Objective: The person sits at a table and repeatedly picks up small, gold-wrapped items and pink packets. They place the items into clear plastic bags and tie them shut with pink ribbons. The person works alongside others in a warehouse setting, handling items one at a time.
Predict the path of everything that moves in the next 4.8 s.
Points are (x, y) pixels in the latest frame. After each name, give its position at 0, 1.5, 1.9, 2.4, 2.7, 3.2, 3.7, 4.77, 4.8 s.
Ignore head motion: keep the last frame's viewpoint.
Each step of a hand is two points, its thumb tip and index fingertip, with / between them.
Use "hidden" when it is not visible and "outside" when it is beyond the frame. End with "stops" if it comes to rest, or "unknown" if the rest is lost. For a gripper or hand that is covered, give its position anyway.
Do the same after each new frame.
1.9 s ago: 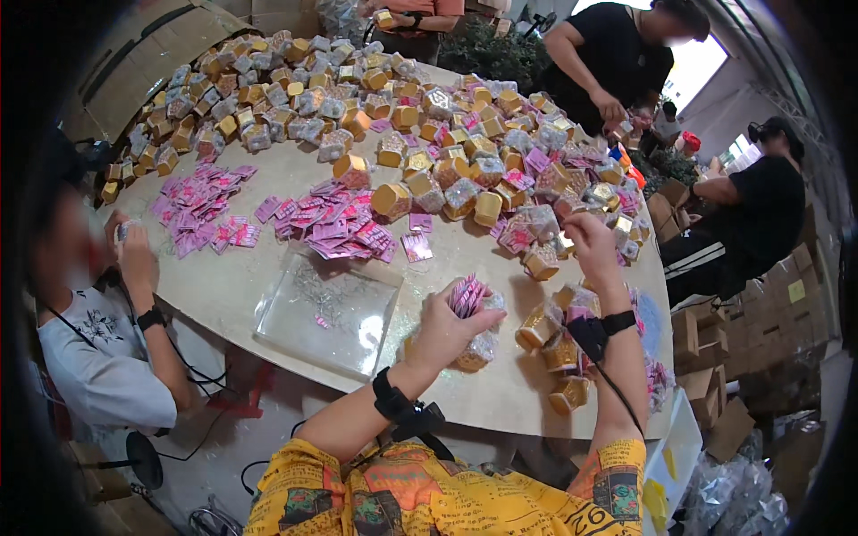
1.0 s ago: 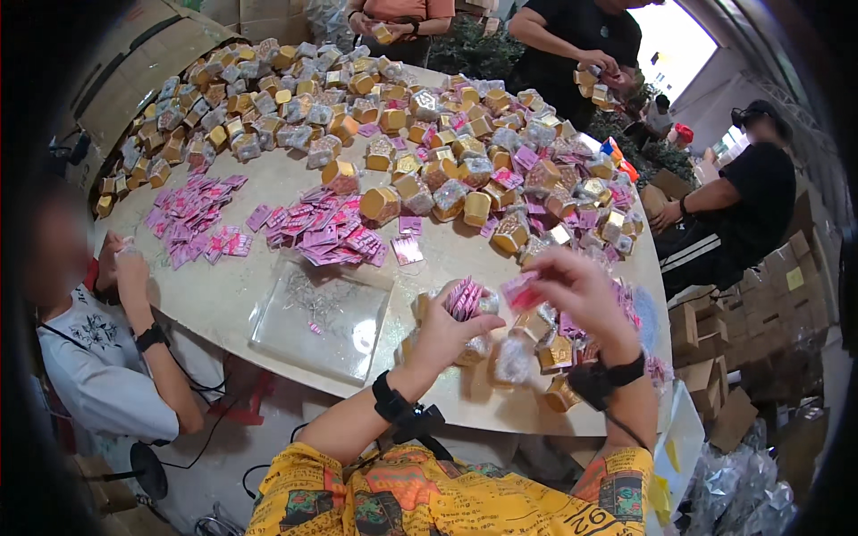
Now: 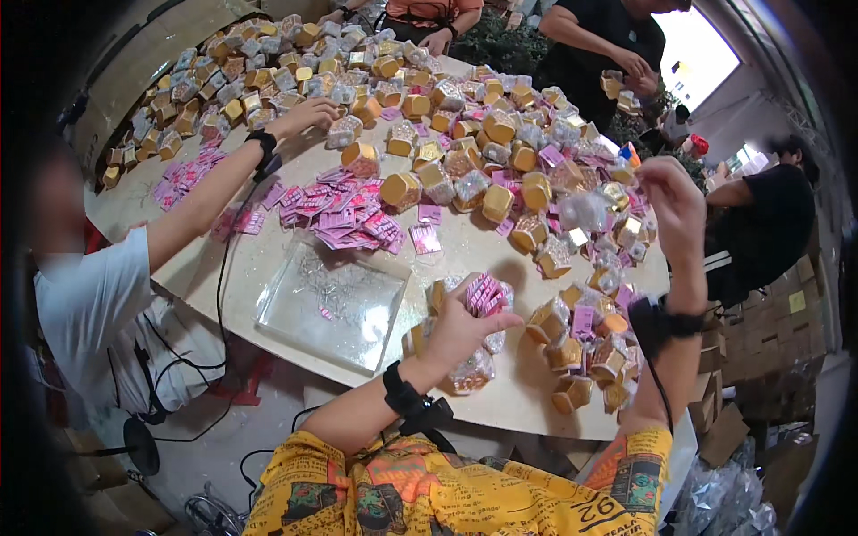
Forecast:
bunch of gold house ornaments with pink tags: (464, 335) (494, 366) (501, 370) (503, 363) (507, 366) (507, 364) (506, 366) (495, 362) (497, 363)
thin translucent tie string: hidden hidden hidden hidden hidden (645, 316) (666, 308) (543, 316) (544, 316)
left hand: (519, 314)/(498, 302) (511, 323)/(522, 309) (515, 320)/(527, 309) (519, 319)/(522, 322) (522, 316)/(528, 323) (514, 315)/(518, 321) (515, 318)/(520, 324) (523, 315)/(526, 318) (524, 316)/(526, 320)
right hand: (649, 184)/(642, 173) (501, 334)/(508, 289) (516, 336)/(521, 279) (548, 307)/(547, 292) (674, 311)/(673, 310) (636, 327)/(637, 323) (672, 308)/(668, 310) (546, 324)/(556, 329) (547, 325)/(557, 329)

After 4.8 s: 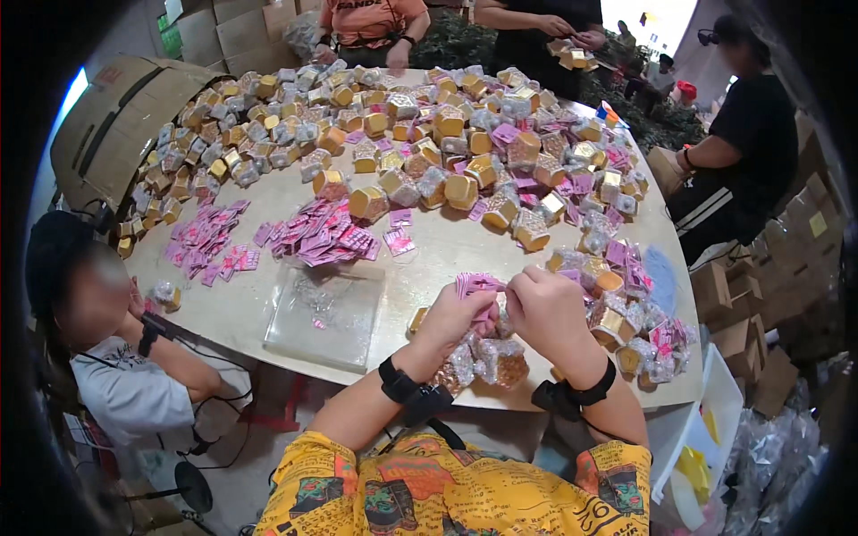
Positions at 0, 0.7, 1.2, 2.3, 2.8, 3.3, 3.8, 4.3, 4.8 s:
bunch of gold house ornaments with pink tags: (477, 343) (473, 344) (477, 347) (478, 347) (479, 346) (479, 349) (472, 344) (481, 329) (504, 308)
thin translucent tie string: (507, 287) (508, 291) (491, 292) (500, 289) (502, 290) (500, 290) (500, 285) (509, 254) (542, 265)
left hand: (495, 292)/(500, 296) (489, 284)/(497, 294) (492, 288)/(499, 296) (497, 293)/(505, 300) (497, 292)/(504, 297) (498, 298)/(507, 302) (500, 296)/(514, 275) (503, 276)/(511, 264) (505, 256)/(510, 257)
right hand: (511, 295)/(523, 297) (520, 296)/(524, 294) (501, 299)/(502, 294) (508, 293)/(508, 289) (511, 292)/(514, 290) (507, 296)/(511, 292) (512, 295)/(514, 284) (515, 250)/(517, 250) (579, 269)/(580, 264)

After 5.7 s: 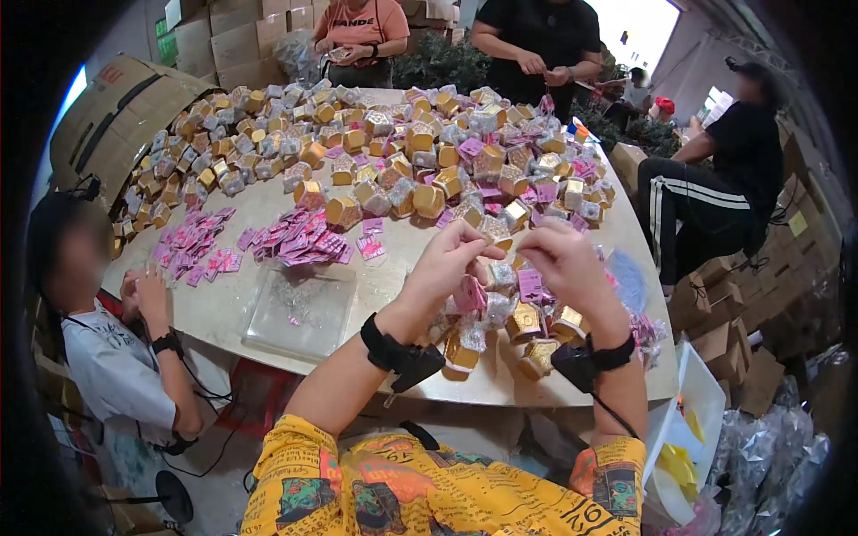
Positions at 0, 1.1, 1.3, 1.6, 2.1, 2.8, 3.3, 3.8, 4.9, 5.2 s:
bunch of gold house ornaments with pink tags: (472, 311) (467, 316) (469, 318) (470, 316) (468, 313) (490, 325) (481, 322) (463, 322) (492, 252) (557, 220)
thin translucent tie string: (509, 252) (512, 239) (512, 243) (528, 243) (496, 267) (501, 256) (485, 257) (488, 274) (565, 108) (640, 120)
left hand: (485, 238)/(485, 242) (514, 241)/(511, 248) (513, 247)/(507, 253) (494, 260)/(489, 263) (492, 263)/(504, 249) (492, 256)/(495, 263) (485, 262)/(495, 267) (492, 277)/(498, 285) (477, 288)/(474, 226) (488, 284)/(491, 226)
right hand: (527, 249)/(529, 246) (522, 242)/(519, 240) (522, 242)/(525, 241) (561, 220)/(560, 225) (499, 283)/(502, 279) (505, 261)/(489, 251) (494, 274)/(486, 247) (504, 283)/(495, 267) (629, 43)/(607, 51) (724, 14)/(710, 13)

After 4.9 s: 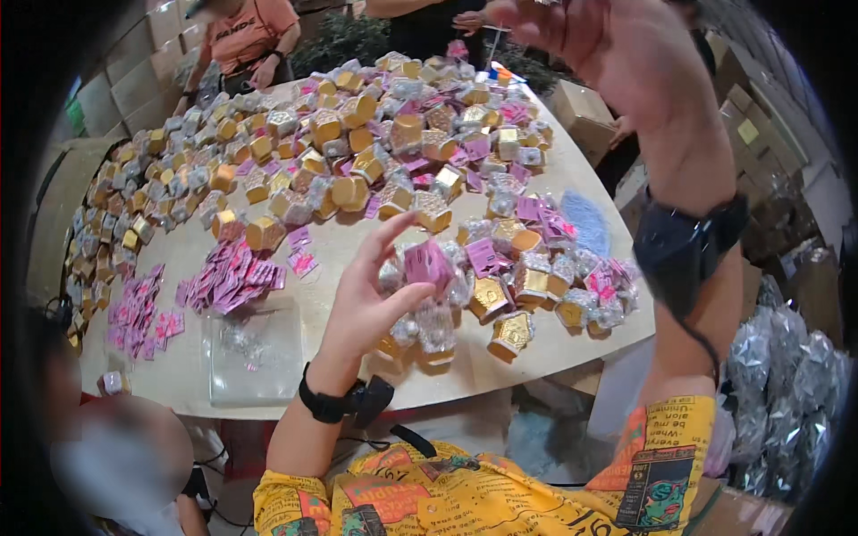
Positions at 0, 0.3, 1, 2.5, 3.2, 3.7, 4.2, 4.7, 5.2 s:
bunch of gold house ornaments with pink tags: (424, 297) (505, 199) (514, 229) (507, 235) stops
thin translucent tie string: (493, 54) (591, 55) (552, 168) hidden hidden hidden hidden hidden hidden
cluster of glittery gold houses with pink tags: hidden hidden hidden (485, 67) (362, 295) (390, 327) (406, 317) (376, 325) (391, 317)
left hand: (428, 289)/(408, 217) (439, 284)/(427, 216) (405, 327)/(409, 309) (373, 267)/(390, 266) (320, 257)/(334, 246) (356, 271)/(384, 263) (352, 259)/(391, 254) (348, 262)/(371, 254) (384, 264)/(412, 269)

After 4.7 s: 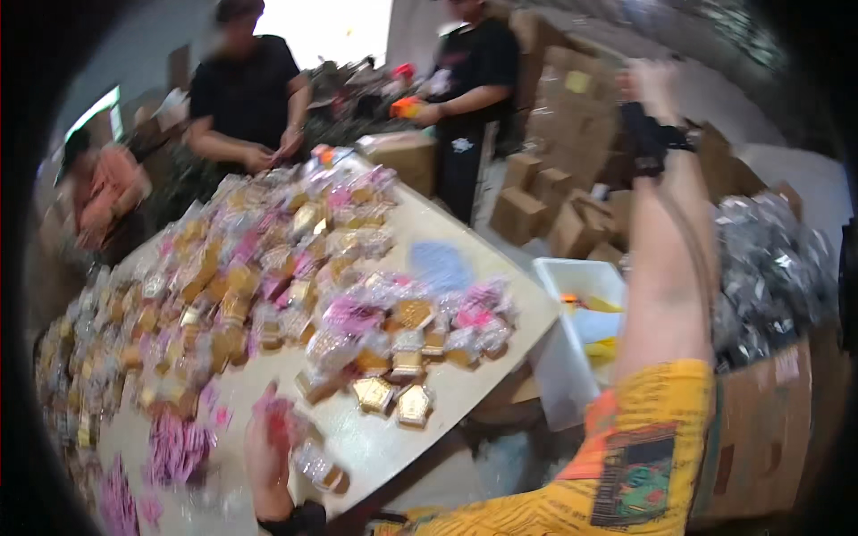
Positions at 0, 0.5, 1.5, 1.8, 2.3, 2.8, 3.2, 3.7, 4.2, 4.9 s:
cluster of glittery gold houses with pink tags: (302, 442) (306, 433) (297, 444) (303, 440) (303, 436) (283, 421) (291, 430) (287, 422) (298, 426) (284, 430)
gold house ornament with pink tag: (312, 317) (312, 317) (312, 317) (292, 310) (281, 294) (330, 420) (299, 389) (329, 425) hidden hidden
gold house ornament with pink tag: hidden hidden hidden hidden hidden (263, 337) (263, 337) (263, 337) (272, 322) (285, 427)
left hand: (254, 402)/(272, 385) (281, 392)/(305, 387) (256, 406)/(296, 403) (296, 408)/(309, 401) (261, 400)/(287, 388) (263, 395)/(269, 381) (246, 395)/(272, 389) (278, 394)/(276, 384) (286, 397)/(286, 381) (252, 398)/(278, 386)
right hand: (618, 55)/(624, 53) (302, 385)/(294, 375) (285, 403)/(277, 396) (283, 327)/(273, 304) (275, 331)/(252, 298) (339, 452)/(284, 437) (304, 428)/(248, 391) (298, 383)/(285, 362) (286, 328)/(266, 292) (315, 431)/(263, 394)

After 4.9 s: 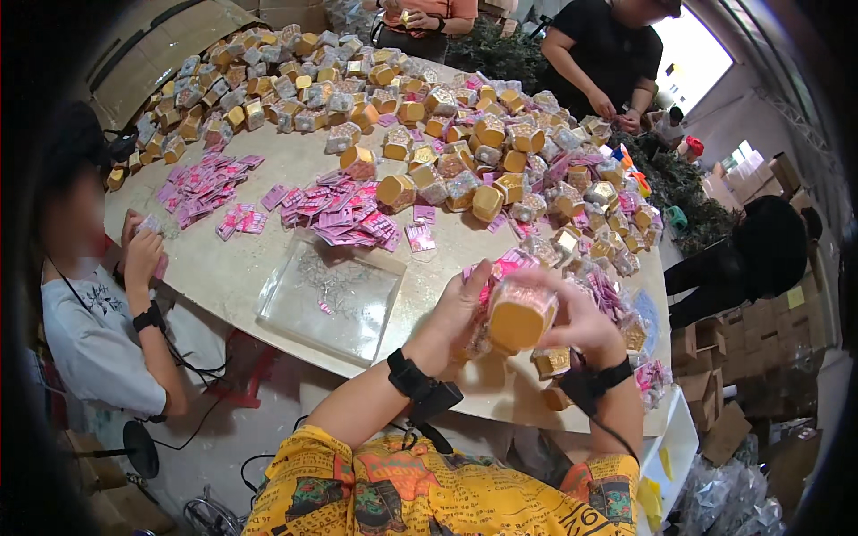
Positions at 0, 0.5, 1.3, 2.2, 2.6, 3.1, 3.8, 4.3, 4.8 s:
cluster of glittery gold houses with pink tags: (476, 308) (487, 311) (491, 324) (490, 326) (475, 299) (479, 319) (476, 314) (481, 316) (485, 317)
gold house ornament with pink tag: hidden (541, 254) (541, 254) (530, 228) (497, 325) (518, 326) hidden hidden hidden
left hand: (488, 263)/(505, 274) (519, 301)/(516, 275) (531, 324)/(520, 285) (493, 272)/(500, 271) (491, 268)/(494, 267) (517, 303)/(509, 268) (501, 283)/(500, 274) (515, 296)/(507, 280) (514, 295)/(504, 282)
right hand: (538, 342)/(513, 272) (535, 299)/(538, 284) (521, 307)/(523, 291) (529, 241)/(528, 213) (521, 329)/(505, 291) (536, 277)/(531, 269) (528, 281)/(534, 265) (580, 216)/(579, 215) (558, 222)/(560, 223)

